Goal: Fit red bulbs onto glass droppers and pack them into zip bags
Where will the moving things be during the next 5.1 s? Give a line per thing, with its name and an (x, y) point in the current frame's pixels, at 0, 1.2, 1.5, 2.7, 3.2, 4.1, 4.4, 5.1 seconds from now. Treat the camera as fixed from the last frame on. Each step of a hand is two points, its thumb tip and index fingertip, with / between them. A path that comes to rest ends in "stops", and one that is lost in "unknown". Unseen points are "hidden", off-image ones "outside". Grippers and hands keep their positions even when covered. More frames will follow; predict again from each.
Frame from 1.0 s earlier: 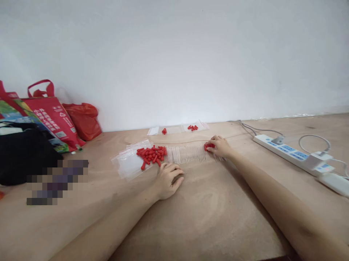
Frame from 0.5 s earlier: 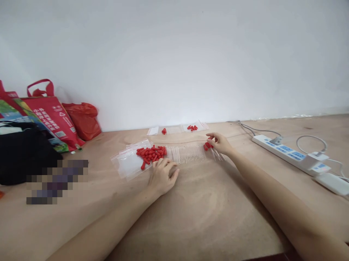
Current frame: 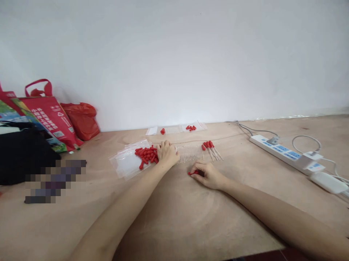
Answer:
red rubber bulb: (194, 173) (192, 164) (190, 167) (190, 173) (189, 174) (207, 137) hidden hidden
clear glass dropper tube: hidden (177, 164) (181, 167) (183, 173) (182, 174) (210, 151) hidden hidden
left hand: (177, 152)/(175, 151) (172, 167)/(176, 167) (175, 168)/(179, 169) (176, 173)/(182, 176) (178, 173)/(183, 177) (172, 165)/(173, 165) stops
right hand: (194, 176)/(192, 176) (193, 167)/(189, 166) (190, 170)/(185, 168) (189, 177)/(186, 177) (186, 177)/(185, 178) (206, 140)/(206, 139) (202, 142)/(204, 140) (208, 147)/(206, 148)

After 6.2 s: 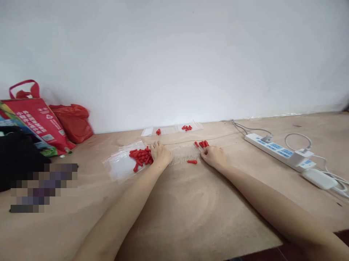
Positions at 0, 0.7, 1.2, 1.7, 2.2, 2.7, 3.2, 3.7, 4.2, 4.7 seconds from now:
red rubber bulb: (192, 162) (192, 161) (184, 165) (185, 167) (185, 171) (185, 173) (184, 172) (188, 159) (211, 136) (210, 145)
clear glass dropper tube: hidden hidden (174, 166) (177, 168) (177, 171) (178, 173) (177, 173) (178, 165) (217, 145) (214, 153)
left hand: (169, 152)/(166, 151) (171, 150)/(169, 152) (168, 167)/(171, 168) (170, 170)/(176, 169) (170, 172)/(177, 172) (173, 174)/(178, 175) (174, 173)/(179, 175) (172, 170)/(174, 172) (175, 174)/(176, 173) (174, 174)/(175, 175)
right hand: (203, 152)/(206, 156) (190, 162)/(194, 162) (186, 167)/(181, 165) (184, 170)/(178, 168) (184, 173)/(181, 174) (182, 176)/(180, 176) (180, 176)/(179, 176) (183, 165)/(184, 157) (210, 139)/(209, 138) (210, 146)/(211, 146)

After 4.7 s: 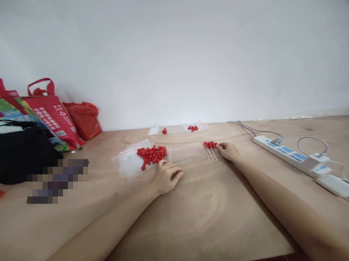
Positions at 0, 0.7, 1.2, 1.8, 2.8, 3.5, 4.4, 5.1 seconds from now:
clear glass dropper tube: hidden hidden hidden hidden (205, 151) (193, 160) (186, 168) (187, 173)
left hand: (182, 173)/(182, 174) (181, 172)/(182, 174) (182, 172)/(182, 174) (182, 172)/(182, 174) (162, 152)/(161, 150) (178, 170)/(176, 170) (178, 169)/(181, 170) (182, 174)/(182, 176)
right hand: (217, 146)/(218, 146) (208, 151)/(210, 156) (218, 146)/(220, 152) (206, 152)/(210, 154) (206, 152)/(207, 155) (198, 165)/(195, 165) (193, 170)/(190, 171) (195, 172)/(193, 175)

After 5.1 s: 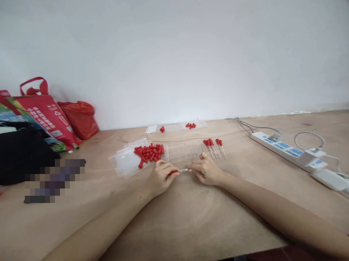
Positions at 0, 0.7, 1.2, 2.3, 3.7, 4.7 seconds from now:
red rubber bulb: (173, 173) (174, 172) (213, 135) hidden hidden hidden
clear glass dropper tube: (184, 170) (183, 171) (219, 144) hidden hidden hidden
red rubber bulb: hidden hidden hidden (155, 159) (174, 166) (175, 173)
left hand: (178, 172)/(178, 174) (178, 172)/(179, 174) (168, 164)/(169, 158) (161, 159)/(156, 157) (175, 167)/(177, 167) (177, 173)/(178, 175)
right hand: (191, 169)/(189, 173) (186, 170)/(188, 174) (216, 141)/(217, 141) (206, 149)/(205, 150) (192, 167)/(188, 168) (190, 171)/(189, 175)

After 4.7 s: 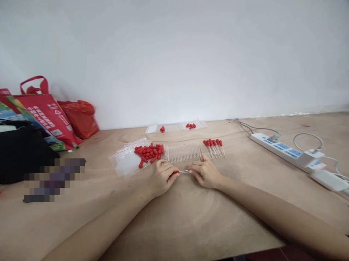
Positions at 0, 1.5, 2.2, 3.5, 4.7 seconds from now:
red rubber bulb: (176, 173) (223, 147) hidden hidden hidden
clear glass dropper tube: (185, 171) (226, 155) hidden hidden hidden
red rubber bulb: hidden hidden (153, 158) (175, 167) (176, 176)
clear glass dropper tube: hidden hidden hidden (183, 167) (184, 175)
left hand: (177, 173)/(178, 175) (174, 169)/(174, 172) (158, 157)/(155, 155) (176, 168)/(178, 168) (180, 176)/(179, 178)
right hand: (191, 171)/(190, 175) (221, 148)/(220, 147) (204, 150)/(204, 147) (190, 169)/(186, 169) (186, 174)/(188, 178)

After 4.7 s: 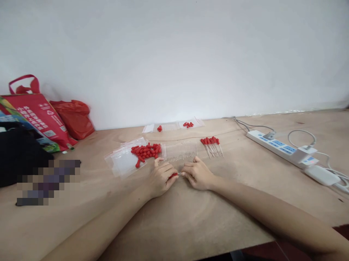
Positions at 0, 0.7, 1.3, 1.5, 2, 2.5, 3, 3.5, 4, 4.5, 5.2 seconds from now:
red rubber bulb: (173, 175) (220, 142) hidden hidden hidden hidden hidden hidden hidden hidden hidden
clear glass dropper tube: (181, 174) (223, 151) hidden hidden hidden hidden hidden hidden hidden hidden hidden
red rubber bulb: hidden hidden hidden hidden hidden (169, 159) (174, 165) (175, 170) (174, 174) (174, 176) (172, 169)
clear glass dropper tube: hidden hidden hidden hidden hidden (196, 153) (184, 164) (183, 170) (183, 173) (182, 175) (182, 167)
left hand: (177, 175)/(176, 177) (170, 170)/(169, 170) (170, 169)/(168, 169) (157, 157)/(155, 158) (152, 152)/(153, 152) (169, 165)/(171, 164) (172, 167)/(177, 165) (177, 171)/(180, 173) (178, 174)/(180, 176) (178, 176)/(179, 178) (176, 169)/(177, 169)
right hand: (183, 173)/(185, 177) (216, 141)/(215, 142) (206, 147)/(205, 148) (197, 147)/(200, 151) (199, 149)/(199, 150) (197, 154)/(199, 155) (187, 166)/(189, 166) (186, 170)/(187, 172) (186, 172)/(187, 175) (184, 173)/(185, 177) (188, 167)/(185, 168)

